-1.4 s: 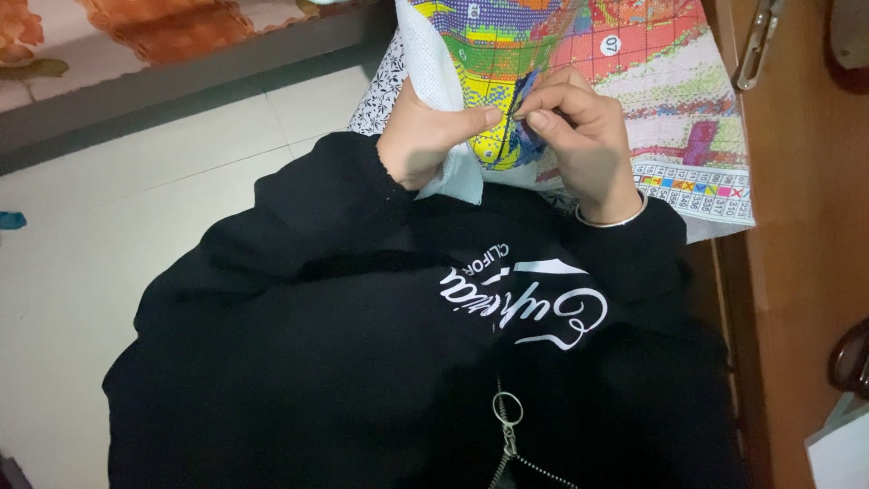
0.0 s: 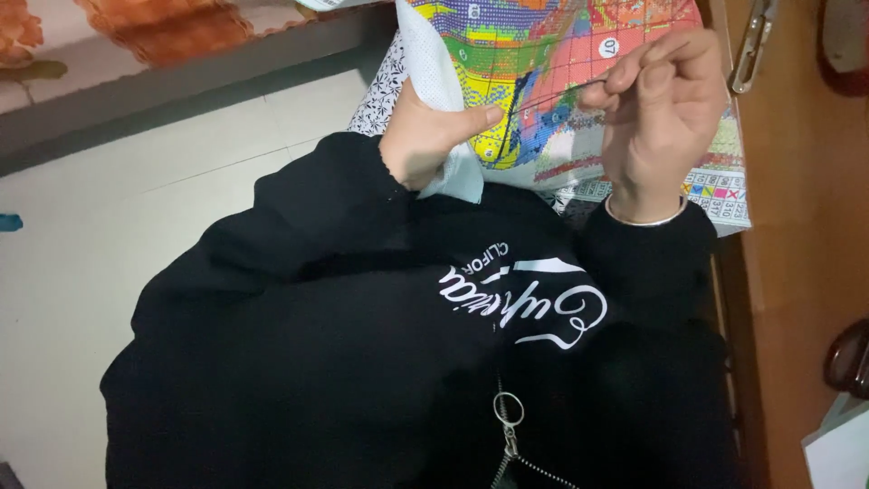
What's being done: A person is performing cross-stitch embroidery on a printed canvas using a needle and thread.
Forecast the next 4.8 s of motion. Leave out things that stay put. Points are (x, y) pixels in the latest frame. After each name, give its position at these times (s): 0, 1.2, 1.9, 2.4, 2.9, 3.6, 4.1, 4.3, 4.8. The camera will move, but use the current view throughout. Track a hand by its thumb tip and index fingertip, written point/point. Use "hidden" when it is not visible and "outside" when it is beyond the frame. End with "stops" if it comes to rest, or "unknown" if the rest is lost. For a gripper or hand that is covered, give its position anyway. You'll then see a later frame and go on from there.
needle with dark blue thread: (587, 86) (519, 116) (520, 112) (518, 113) (513, 114) (562, 114) (523, 108) stops
right hand: (657, 55)/(648, 60) (537, 118)/(523, 110) (534, 106)/(523, 107) (533, 105)/(521, 107) (520, 109)/(525, 109) (623, 104)/(605, 99) (533, 108)/(525, 99) (538, 114)/(525, 102) (534, 107)/(525, 102)

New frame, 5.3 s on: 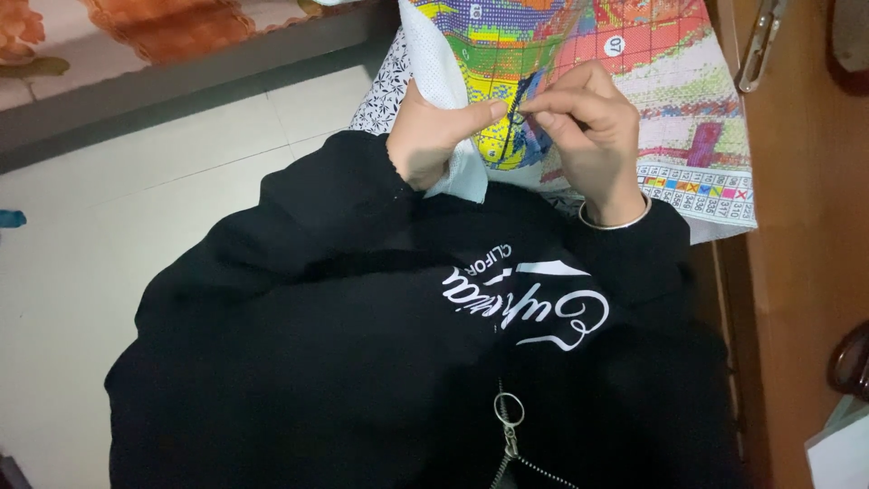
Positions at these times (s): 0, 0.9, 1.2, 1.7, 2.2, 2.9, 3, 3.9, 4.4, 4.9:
needle with dark blue thread: (520, 111) (520, 110) (519, 110) (532, 112) (547, 115) (527, 107) (526, 106) (535, 145) (547, 141) (544, 122)
right hand: (536, 108)/(527, 104) (536, 107)/(528, 105) (527, 107)/(529, 107) (507, 103)/(509, 103) (604, 97)/(596, 106) (537, 103)/(531, 101) (540, 104)/(532, 101) (555, 148)/(555, 156) (573, 131)/(564, 151) (560, 119)/(573, 133)

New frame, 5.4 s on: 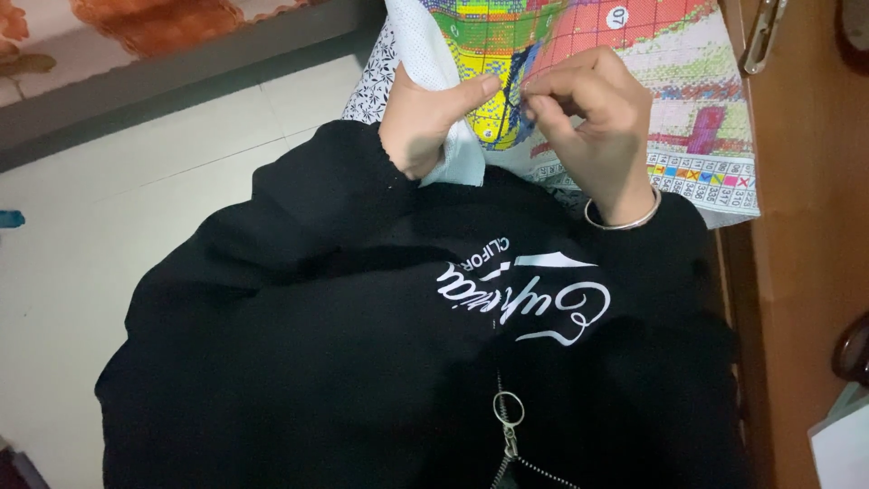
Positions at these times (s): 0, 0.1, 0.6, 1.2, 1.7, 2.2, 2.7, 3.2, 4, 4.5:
needle with dark blue thread: (521, 92) (519, 91) (515, 89) (518, 88) (518, 89) (516, 91) (516, 92) (521, 104) (529, 125) (521, 87)
right hand: (532, 91)/(529, 91) (533, 88)/(528, 87) (541, 95)/(520, 84) (533, 84)/(526, 82) (535, 82)/(523, 81) (537, 87)/(525, 85) (529, 90)/(523, 86) (515, 89)/(507, 85) (564, 87)/(564, 91) (534, 90)/(528, 77)

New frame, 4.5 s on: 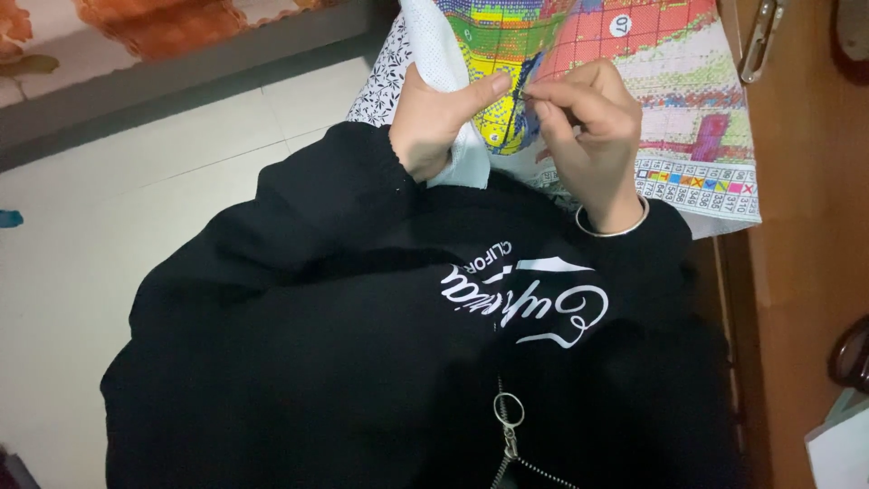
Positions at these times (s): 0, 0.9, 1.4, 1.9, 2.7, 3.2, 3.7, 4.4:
needle with dark blue thread: (524, 94) (522, 94) (523, 95) (528, 110) (537, 136) (527, 90) stops
right hand: (538, 97)/(532, 85) (545, 90)/(533, 86) (540, 89)/(529, 89) (520, 89)/(513, 87) (579, 107)/(567, 123) (543, 93)/(537, 81) (549, 99)/(532, 83) (546, 87)/(536, 86)

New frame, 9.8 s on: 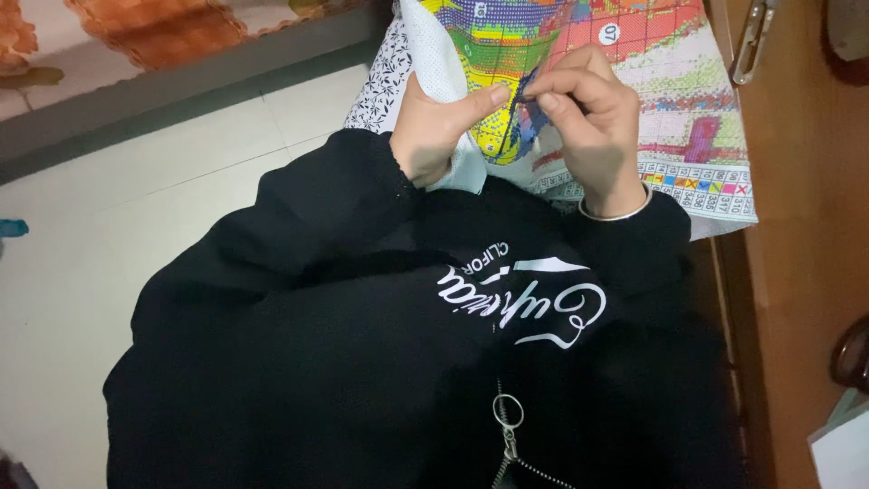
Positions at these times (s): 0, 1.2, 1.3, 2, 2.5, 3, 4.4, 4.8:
left hand: (506, 91)/(497, 44) (508, 94)/(497, 46) (508, 94)/(500, 42) (503, 95)/(494, 41) (505, 95)/(485, 38) (501, 98)/(492, 40) (469, 72)/(479, 26) (446, 53)/(458, 10)
right hand: (541, 90)/(527, 92) (518, 102)/(512, 91) (552, 94)/(534, 102) (542, 103)/(536, 90) (549, 105)/(531, 96) (548, 102)/(529, 94) (530, 87)/(527, 81) (508, 208)/(507, 186)

